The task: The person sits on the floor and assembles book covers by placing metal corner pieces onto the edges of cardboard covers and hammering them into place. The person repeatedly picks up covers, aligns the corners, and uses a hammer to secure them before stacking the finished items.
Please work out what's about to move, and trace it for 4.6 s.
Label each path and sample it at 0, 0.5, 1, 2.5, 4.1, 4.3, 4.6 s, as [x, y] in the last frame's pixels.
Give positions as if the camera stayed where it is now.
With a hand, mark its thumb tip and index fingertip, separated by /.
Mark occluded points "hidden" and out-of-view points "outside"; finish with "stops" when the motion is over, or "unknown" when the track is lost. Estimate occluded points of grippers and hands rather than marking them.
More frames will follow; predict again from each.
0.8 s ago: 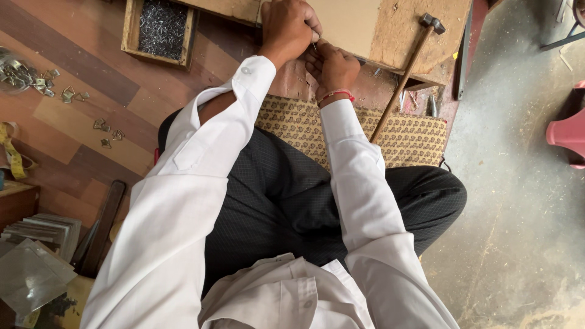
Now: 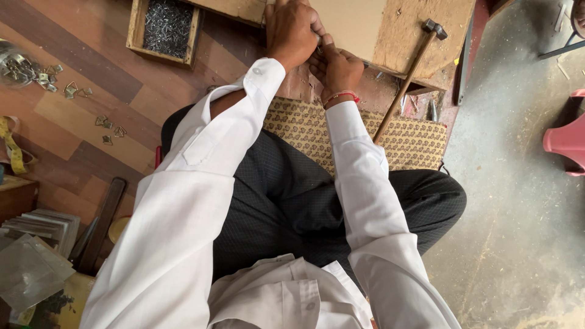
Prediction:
small hammer with wooden handle: [410, 73] [411, 70] [345, 76] [383, 104] [371, 103] stops
left hand: [316, 31]/[318, 35] [322, 37]/[320, 38] [319, 36]/[318, 38] [323, 56]/[323, 38] unknown
right hand: [328, 34]/[320, 46] [383, 68]/[394, 68] [344, 134]/[356, 112] [365, 135]/[373, 119] [341, 129]/[341, 125] [343, 129]/[342, 124] [347, 129]/[343, 128]

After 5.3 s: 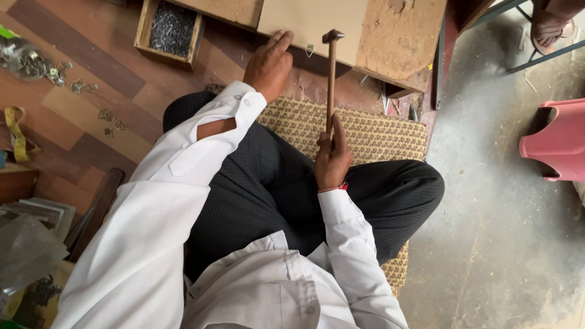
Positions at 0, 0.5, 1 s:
small hammer with wooden handle: [331, 84] [321, 85] [338, 70]
left hand: [281, 62]/[279, 68] [290, 63]/[291, 62] [285, 67]/[289, 68]

